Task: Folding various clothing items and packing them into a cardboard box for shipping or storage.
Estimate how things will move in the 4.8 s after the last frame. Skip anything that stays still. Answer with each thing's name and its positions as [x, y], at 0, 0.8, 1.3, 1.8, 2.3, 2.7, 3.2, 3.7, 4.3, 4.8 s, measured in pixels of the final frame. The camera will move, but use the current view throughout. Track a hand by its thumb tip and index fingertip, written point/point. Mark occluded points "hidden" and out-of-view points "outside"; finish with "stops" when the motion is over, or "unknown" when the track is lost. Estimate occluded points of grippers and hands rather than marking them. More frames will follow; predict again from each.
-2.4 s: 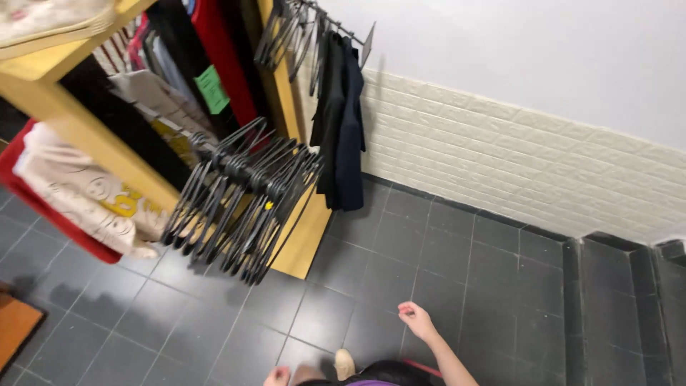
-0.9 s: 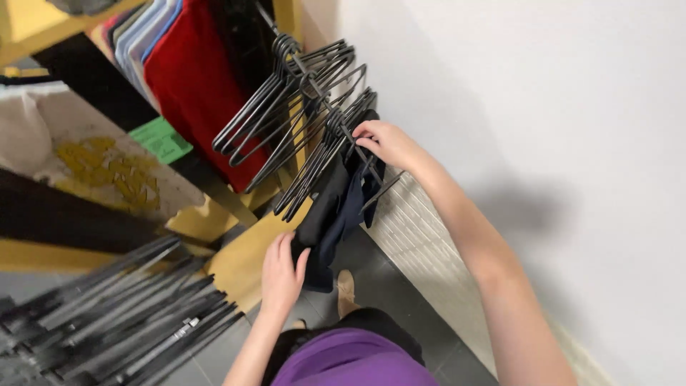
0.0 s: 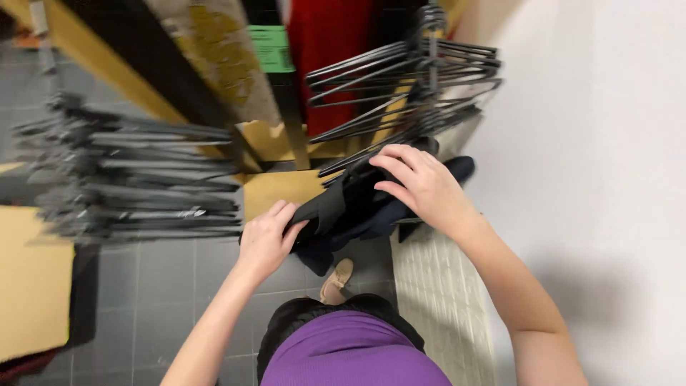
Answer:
black blazer: [348, 204] [268, 282] [222, 321] [218, 351] [239, 312] [277, 294] [273, 291] [207, 355] outside outside
black plastic hanger: [375, 169] [289, 256] [293, 235] [316, 142] [384, 139] [385, 164] [396, 177] [396, 177] hidden hidden
left hand: [305, 223]/[301, 213] outside/[148, 375] outside outside [205, 364]/[205, 357] [242, 335]/[245, 321] [222, 352]/[229, 328] outside outside outside
right hand: [377, 184]/[372, 158] [268, 302]/[261, 303] [288, 245]/[277, 252] [371, 214]/[359, 215] [448, 154]/[438, 152] [420, 151]/[413, 152] [357, 204]/[350, 205] [237, 289]/[172, 306] outside outside

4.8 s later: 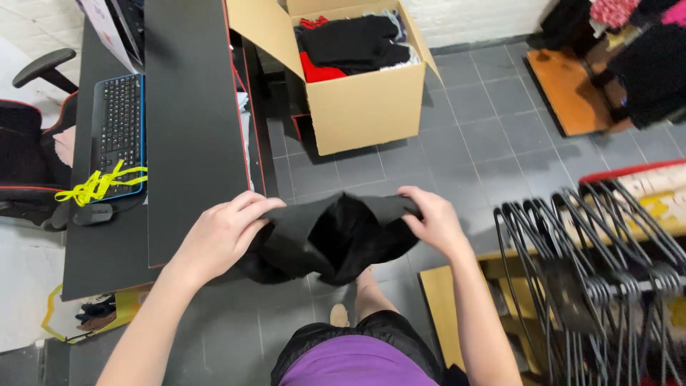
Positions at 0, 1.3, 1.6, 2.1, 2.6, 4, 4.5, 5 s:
black blazer: [332, 236] outside outside outside outside [356, 12] [354, 39] [351, 19]
left hand: [265, 219]/[280, 204] outside outside outside outside [320, 27]/[305, 32] [321, 42]/[307, 45] [335, 28]/[322, 21]
right hand: [405, 216]/[397, 193] outside outside outside outside [399, 27]/[415, 15] [410, 55]/[413, 49] [373, 35]/[363, 17]

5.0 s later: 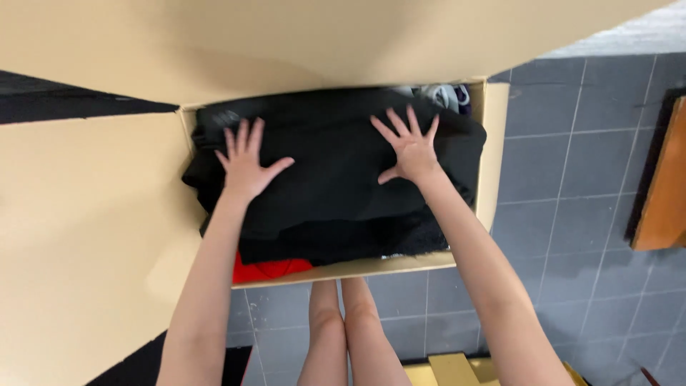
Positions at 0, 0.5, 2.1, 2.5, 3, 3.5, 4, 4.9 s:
right hand: [382, 184]/[371, 119] [379, 171]/[381, 109] [417, 334]/[422, 325] outside outside outside outside outside

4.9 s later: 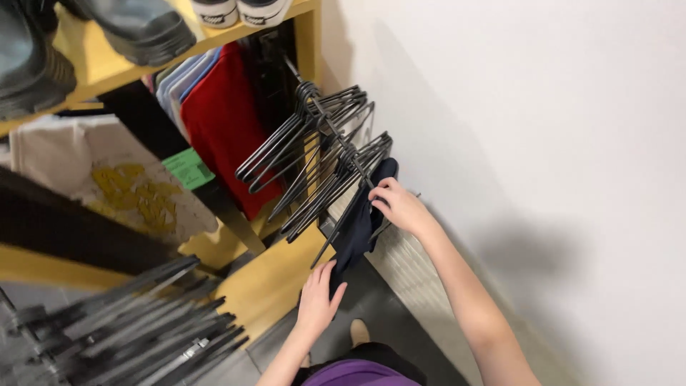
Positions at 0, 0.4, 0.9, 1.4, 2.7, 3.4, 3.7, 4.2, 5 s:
navy blazer: [359, 223] [351, 229] [332, 252] [315, 276] [301, 340] [300, 348] [294, 365] outside outside
black plastic hanger: [375, 195] [370, 202] [347, 218] [329, 230] [373, 202] [366, 206] [364, 217] [364, 217] hidden
left hand: [344, 282]/[334, 261] [355, 252]/[346, 236] [342, 256]/[317, 248] [263, 311]/[258, 288] [292, 362]/[297, 371] outside outside outside outside
right hand: [373, 202]/[371, 199] [372, 204]/[374, 202] [355, 217]/[351, 216] [349, 240]/[340, 243] [393, 166]/[386, 167] [382, 194]/[377, 192] [338, 292]/[321, 295] outside outside

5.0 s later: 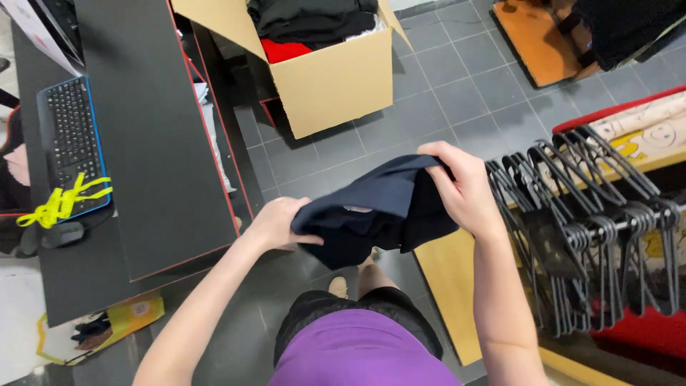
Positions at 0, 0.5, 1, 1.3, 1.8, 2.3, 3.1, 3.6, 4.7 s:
navy blazer: [370, 209] [349, 111] [320, 32] outside outside outside outside outside [313, 13]
left hand: [322, 244]/[310, 207] [311, 95]/[300, 105] [332, 27]/[326, 33] outside outside [305, 9]/outside outside [287, 12]/[275, 5] [272, 33]/[264, 25]
right hand: [432, 158]/[416, 155] [414, 37]/[408, 37] [342, 36]/[340, 6] [333, 16]/outside outside outside outside outside [364, 8]/outside

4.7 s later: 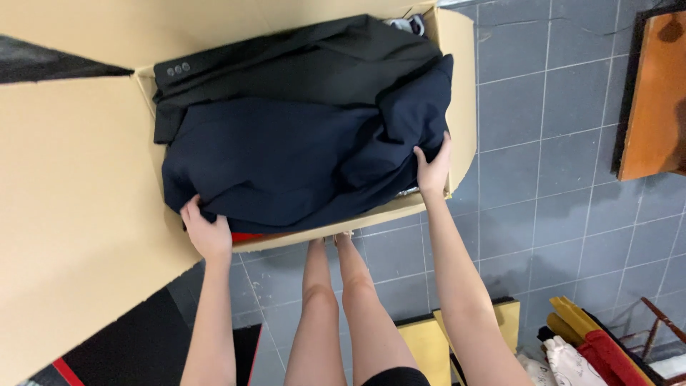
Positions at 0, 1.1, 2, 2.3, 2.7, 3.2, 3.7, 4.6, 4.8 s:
left hand: [216, 214]/[198, 197] [269, 197]/[273, 149] [254, 223]/[210, 175] [249, 214]/[210, 168] [248, 215]/[206, 173] [249, 218]/[208, 175] [268, 233]/[240, 195] [329, 211]/[346, 192] [332, 212]/[347, 191]
right hand: [416, 144]/[448, 126] [371, 168]/[367, 107] [264, 187]/[211, 138] [263, 179]/[215, 130] [334, 144]/[365, 84] [370, 153]/[394, 104] [469, 172]/[475, 175] [484, 192]/[490, 187] [465, 201]/[466, 200]

